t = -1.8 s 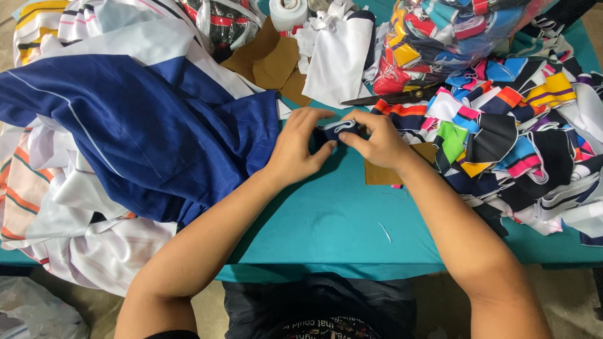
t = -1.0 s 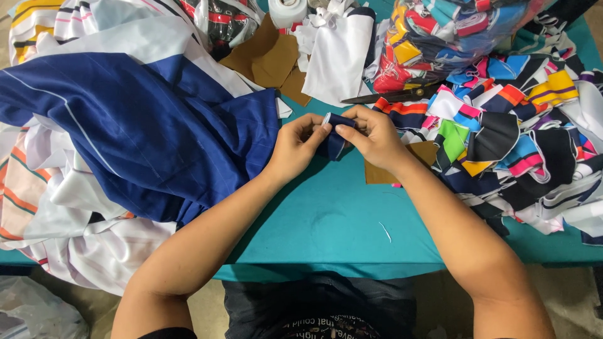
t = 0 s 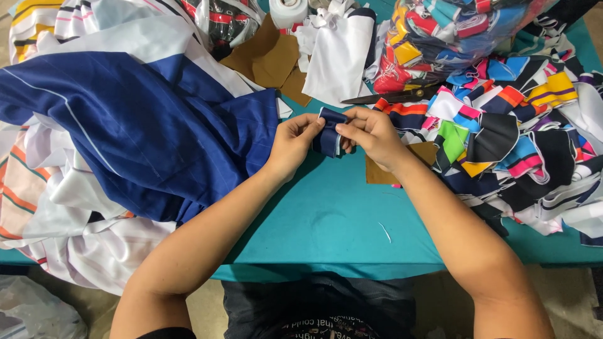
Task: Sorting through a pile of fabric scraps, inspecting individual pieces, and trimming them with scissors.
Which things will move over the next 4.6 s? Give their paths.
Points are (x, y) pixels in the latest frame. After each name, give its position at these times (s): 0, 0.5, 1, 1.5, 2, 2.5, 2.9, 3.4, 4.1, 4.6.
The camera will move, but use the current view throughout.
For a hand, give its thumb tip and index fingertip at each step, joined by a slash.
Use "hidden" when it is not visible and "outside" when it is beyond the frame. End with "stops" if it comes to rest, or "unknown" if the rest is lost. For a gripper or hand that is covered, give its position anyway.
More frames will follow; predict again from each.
navy fabric strip with white edge: (330, 133) (339, 128) (343, 126) (342, 130) (338, 130) (347, 121) (347, 118) (347, 114) (349, 120) (337, 133)
left hand: (327, 117)/(338, 124) (333, 129)/(339, 132) (331, 131)/(339, 141) (353, 148)/(349, 146) (342, 138)/(346, 144) (337, 137)/(343, 137) (335, 126)/(336, 137) (340, 138)/(344, 130) (339, 142)/(334, 138) (330, 129)/(331, 128)
right hand: (337, 128)/(336, 124) (347, 113)/(344, 116) (348, 110)/(345, 114) (350, 115)/(345, 116) (350, 113)/(341, 112) (359, 101)/(355, 107) (359, 101)/(353, 105) (359, 101)/(353, 99) (365, 102)/(363, 113) (339, 117)/(338, 125)

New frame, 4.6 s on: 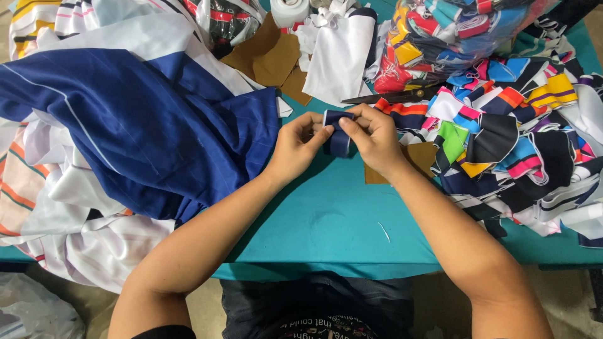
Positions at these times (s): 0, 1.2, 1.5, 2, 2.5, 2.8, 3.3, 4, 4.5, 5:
left hand: (330, 128)/(332, 127) (326, 131)/(330, 126) (320, 129)/(327, 123) (321, 129)/(326, 122) (329, 132)/(329, 127) (332, 132)/(334, 127) (329, 130)/(330, 124) (327, 135)/(334, 128) (327, 131)/(326, 124) (321, 122)/(327, 116)
right hand: (340, 117)/(338, 124) (339, 127)/(333, 120) (340, 124)/(332, 122) (344, 128)/(330, 123) (337, 123)/(336, 120) (336, 127)/(335, 121) (339, 133)/(335, 126) (338, 128)/(336, 128) (336, 130)/(334, 126) (333, 135)/(333, 134)

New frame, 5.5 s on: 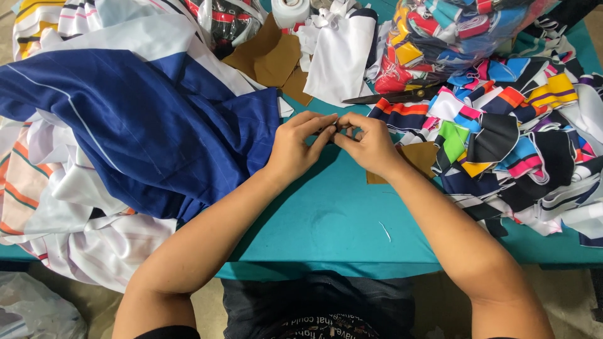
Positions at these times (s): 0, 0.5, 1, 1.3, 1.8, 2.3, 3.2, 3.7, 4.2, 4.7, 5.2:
navy fabric strip with white edge: (334, 130) (332, 130) (336, 131) (331, 126) (333, 127) (334, 128) (337, 130) (335, 130) (335, 126) (328, 130) (350, 99)
left hand: (331, 127)/(336, 117) (328, 134)/(334, 119) (328, 134)/(333, 125) (329, 128)/(332, 122) (328, 126)/(330, 126) (330, 126)/(330, 124) (332, 122)/(335, 124) (331, 126)/(330, 126) (328, 119)/(320, 107) (326, 119)/(324, 131) (323, 117)/(324, 109)
right hand: (333, 133)/(334, 130) (337, 134)/(336, 130) (335, 137)/(335, 131) (337, 134)/(333, 126) (337, 130)/(339, 123) (339, 130)/(337, 123) (336, 137)/(339, 109) (336, 131)/(332, 122) (342, 123)/(343, 117) (334, 137)/(333, 135) (352, 110)/(353, 115)

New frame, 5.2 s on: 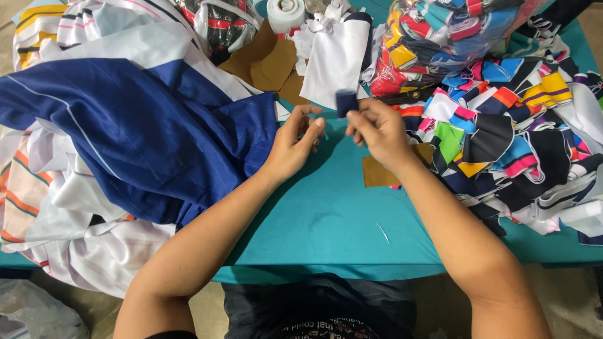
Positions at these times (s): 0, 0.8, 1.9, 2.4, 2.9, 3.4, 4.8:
black tailor scissors: (391, 98) (391, 98) (391, 98) (391, 98) (391, 98) (389, 98) (360, 119)
left hand: (319, 121)/(321, 114) (335, 136)/(330, 141) (335, 142)/(333, 149) (344, 142)/(340, 157) (327, 147)/(318, 170) (341, 147)/(332, 165) (345, 149)/(343, 141)
right hand: (348, 114)/(350, 119) (490, 128)/(465, 129) (423, 138)/(411, 135) (437, 134)/(417, 117) (403, 131)/(403, 116) (399, 110)/(397, 92) (363, 119)/(356, 108)

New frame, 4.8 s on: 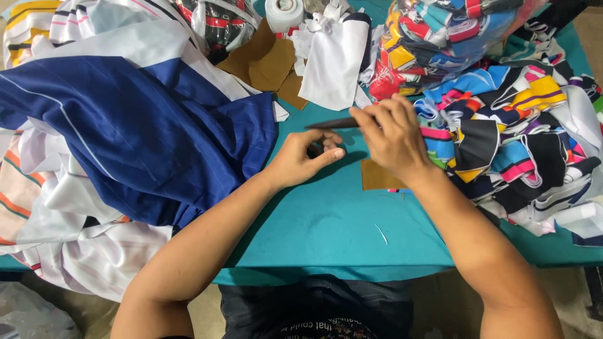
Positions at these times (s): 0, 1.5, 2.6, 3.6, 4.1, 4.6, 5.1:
black tailor scissors: (358, 121) (350, 113) (323, 118) (312, 108) (319, 119) (320, 117) (311, 112)
left hand: (342, 151)/(340, 143) (298, 114)/(303, 97) (295, 108)/(319, 109) (277, 103)/(304, 98) (284, 105)/(315, 105) (281, 103)/(312, 106) (270, 102)/(304, 103)
right hand: (361, 120)/(354, 109) (394, 142)/(401, 121) (410, 90)/(422, 98) (362, 135)/(362, 126) (419, 103)/(418, 96) (427, 110)/(423, 105) (419, 115)/(421, 113)

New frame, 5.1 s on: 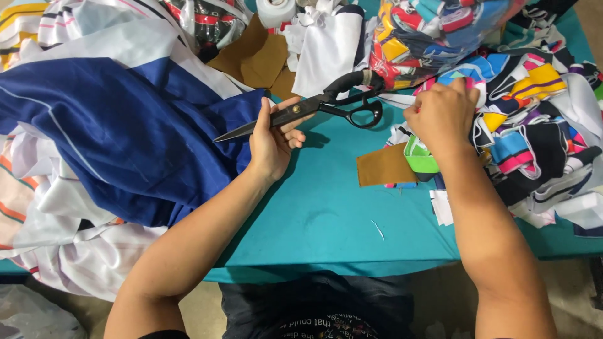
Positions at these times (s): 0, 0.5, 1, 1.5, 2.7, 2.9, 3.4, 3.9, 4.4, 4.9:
black tailor scissors: (303, 108) (305, 108) (315, 119) (312, 121) (309, 125) stops
white fabric strip: (396, 100) (395, 111) (426, 73) (387, 42) (325, 140) (346, 133) (358, 136) (334, 131) (335, 135) (326, 140)
left hand: (264, 99)/(298, 99) (264, 99)/(298, 99) (286, 104)/(315, 110) (289, 103)/(317, 110) (320, 137)/(342, 123) (349, 173)/(357, 185) (357, 178)/(349, 190) (329, 135)/(330, 134) (348, 155)/(340, 124) (328, 140)/(330, 146)
right hand: (417, 107)/(419, 106) (393, 110)/(390, 111) (452, 57)/(448, 47) outside (332, 107)/(322, 99) (356, 100)/(349, 90) (374, 102)/(361, 94) (348, 121)/(337, 115) (345, 117)/(346, 114) (330, 132)/(324, 120)

